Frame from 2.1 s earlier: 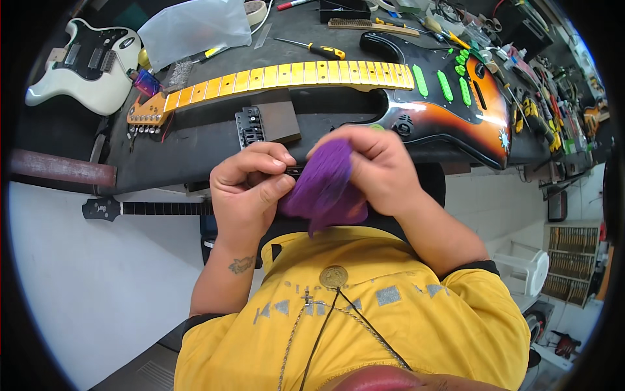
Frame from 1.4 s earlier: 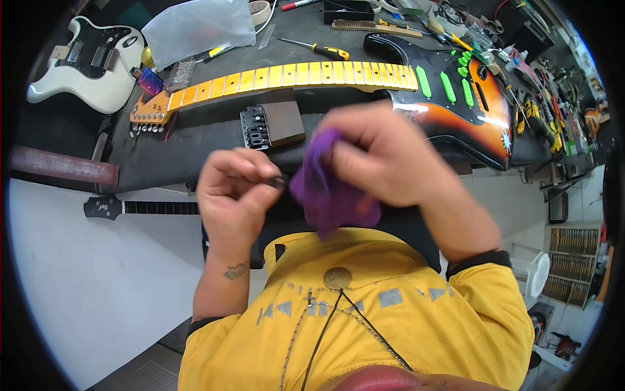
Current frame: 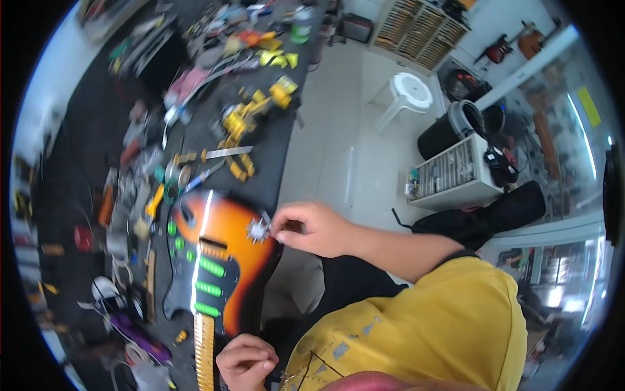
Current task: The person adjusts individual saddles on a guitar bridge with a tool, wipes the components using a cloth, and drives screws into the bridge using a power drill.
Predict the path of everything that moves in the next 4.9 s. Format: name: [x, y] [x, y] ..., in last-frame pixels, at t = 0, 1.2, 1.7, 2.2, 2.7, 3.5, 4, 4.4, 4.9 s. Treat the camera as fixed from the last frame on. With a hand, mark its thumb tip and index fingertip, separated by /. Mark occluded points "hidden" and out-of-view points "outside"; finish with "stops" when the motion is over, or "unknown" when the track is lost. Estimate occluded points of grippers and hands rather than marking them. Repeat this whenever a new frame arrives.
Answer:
left hand: [271, 360]/[260, 351] [378, 4]/[379, 3] outside outside outside outside outside [408, 22]/[402, 22] [443, 94]/[438, 99]
right hand: [283, 241]/[280, 236] [395, 20]/[395, 21] [433, 6]/[434, 4] [433, 9]/[431, 3] [431, 8]/[428, 2] [432, 8]/[429, 2] [391, 13]/[388, 11] [377, 21]/[369, 21] [344, 59]/[339, 55]

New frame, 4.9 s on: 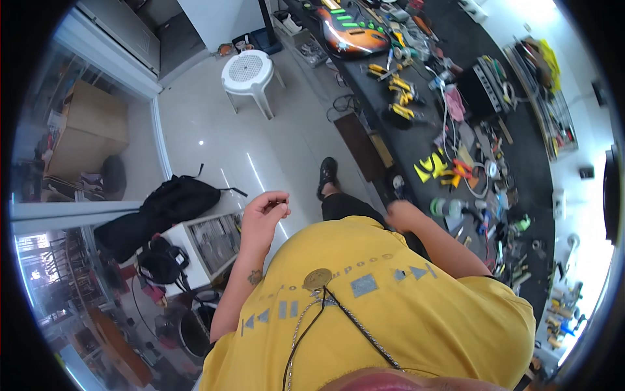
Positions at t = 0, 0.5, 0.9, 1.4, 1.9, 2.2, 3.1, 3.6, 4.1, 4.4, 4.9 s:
left hand: [284, 206]/[286, 196] [282, 57]/[284, 53] [307, 15]/[311, 15] [293, 9]/[298, 10] [286, 23]/[291, 26] [296, 26]/[300, 28] [282, 18]/[284, 17] outside outside outside outside
right hand: [389, 222]/[397, 224] [378, 148]/[378, 157] [337, 145]/[332, 152] [278, 140]/[272, 146] [252, 146]/[246, 151] [243, 127]/[237, 132] [264, 68]/[266, 75] outside outside outside outside

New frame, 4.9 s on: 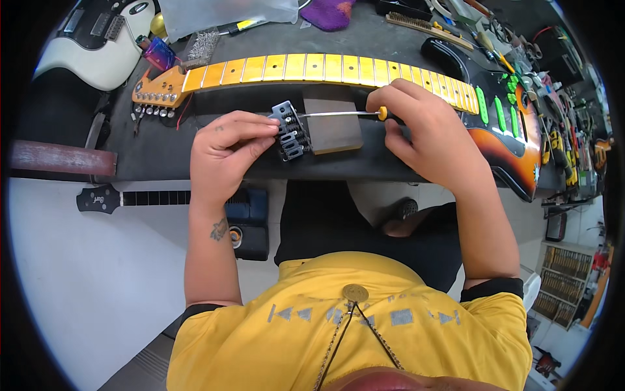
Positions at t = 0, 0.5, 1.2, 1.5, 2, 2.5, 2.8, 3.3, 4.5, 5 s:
yellow and black screwdriver: [375, 113] [375, 116] [372, 121] [373, 122] [370, 121] [358, 122] [360, 121] [346, 122] [335, 127] [331, 128]
small black bridge saddle: [286, 125] [287, 126] [285, 131] [287, 130] [289, 132] [289, 133] [289, 133] hidden [287, 139] [290, 137]
left hand: [270, 142]/[275, 130] [273, 143]/[276, 131] [270, 151]/[272, 136] stops
right hand: [395, 124]/[382, 108] [393, 127]/[383, 112] [395, 125]/[379, 115] [394, 129]/[378, 117] [384, 130]/[374, 116] [376, 129]/[371, 122] [369, 125]/[366, 116] [368, 127]/[363, 121] [362, 129]/[353, 124] [357, 132]/[350, 126]

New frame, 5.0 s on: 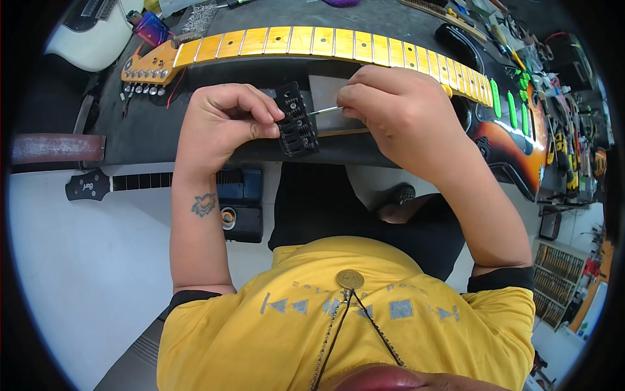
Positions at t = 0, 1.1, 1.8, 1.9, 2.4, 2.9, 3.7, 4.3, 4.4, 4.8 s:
yellow and black screwdriver: [338, 109] [350, 108] [353, 82] [352, 61] [349, 17] [356, 47] [375, 176] [445, 197] [440, 197] [442, 193]
black guitar bridge: [296, 119] [293, 119] [298, 122] [295, 120] [305, 118] [310, 116] [303, 107] stops
small black bridge saddle: hidden hidden hidden hidden hidden [332, 15] [314, 153] [372, 203] [374, 206] [368, 212]
left hand: [272, 135]/[265, 123] [270, 130]/[265, 120] [275, 134]/[269, 121] [278, 136]/[269, 121] [291, 125]/[286, 97] [292, 123]/[287, 83] [303, 163]/[307, 138] [357, 219]/[358, 202] [359, 217]/[360, 205] [352, 216]/[335, 183]
right hand: [366, 114]/[360, 108] [357, 116]/[349, 104] [377, 93]/[375, 82] [399, 19]/[393, 2] [344, 39]/[338, 27] [338, 19]/[342, 12] [343, 176]/[350, 155] [377, 208]/[379, 198] [375, 206]/[377, 199] [378, 216]/[379, 211]

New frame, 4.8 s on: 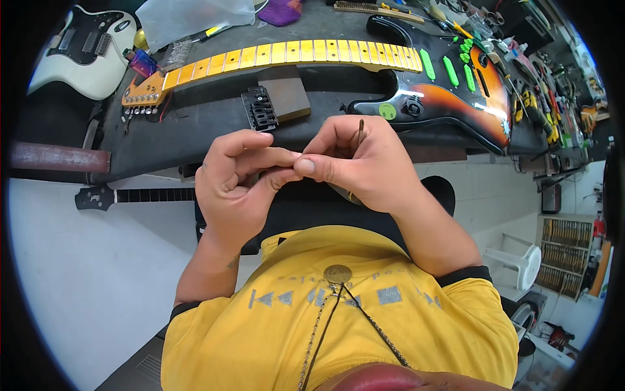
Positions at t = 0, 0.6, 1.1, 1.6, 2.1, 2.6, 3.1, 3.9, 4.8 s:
yellow and black screwdriver: [359, 137] [352, 148] [322, 118] [288, 94] hidden hidden hidden hidden [265, 94]
black guitar bridge: [260, 109] [260, 109] [260, 109] [255, 111] [253, 111] [253, 113] [252, 112] [247, 115] [239, 116]
small black bridge saddle: [297, 161] [276, 146] [237, 125] [245, 100] [246, 103] [247, 104] [247, 105] [242, 107] [232, 105]
left hand: [289, 169]/[264, 139] [268, 159]/[264, 130] [231, 129]/[233, 117] [245, 101]/[243, 93] [238, 106]/[239, 98] [238, 107]/[241, 97] [236, 107]/[240, 98] [230, 112]/[234, 102] [219, 113]/[223, 103]
right hand: [303, 161]/[310, 163] [301, 160]/[306, 160] [303, 132]/[299, 118] [294, 105]/[295, 95] [266, 123]/[266, 100] [262, 126]/[263, 102] [264, 129]/[262, 100] [261, 123]/[255, 97] [282, 93]/[267, 91]

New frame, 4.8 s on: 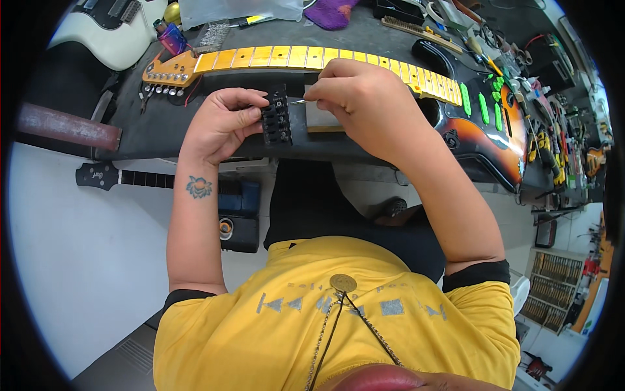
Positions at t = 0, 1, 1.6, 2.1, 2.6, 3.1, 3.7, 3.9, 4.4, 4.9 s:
yellow and black screwdriver: [314, 100] [352, 99] [356, 101] [356, 103] [355, 103] [356, 87] hidden hidden hidden hidden
black guitar bridge: [276, 116] [277, 114] [280, 114] [283, 115] [284, 114] [281, 117] [285, 111] [294, 110] [299, 109] [300, 106]
small black bridge saddle: hidden hidden hidden hidden hidden hidden hidden hidden [330, 23] [287, 85]
left hand: [257, 109]/[262, 99] [257, 110]/[260, 98] [262, 109]/[265, 97] [263, 110]/[266, 97] [265, 110]/[268, 98] [263, 114]/[266, 103] [271, 107]/[276, 97] [280, 100]/[286, 93] [282, 89]/[280, 76] [276, 86]/[284, 77]
right hand: [333, 103]/[317, 97] [332, 111]/[322, 102] [326, 112]/[323, 100] [328, 114]/[326, 101] [322, 114]/[325, 104] [332, 93]/[330, 88] [330, 60]/[334, 51] [350, 59]/[350, 51] [337, 32]/[343, 20] [312, 108]/[318, 79]

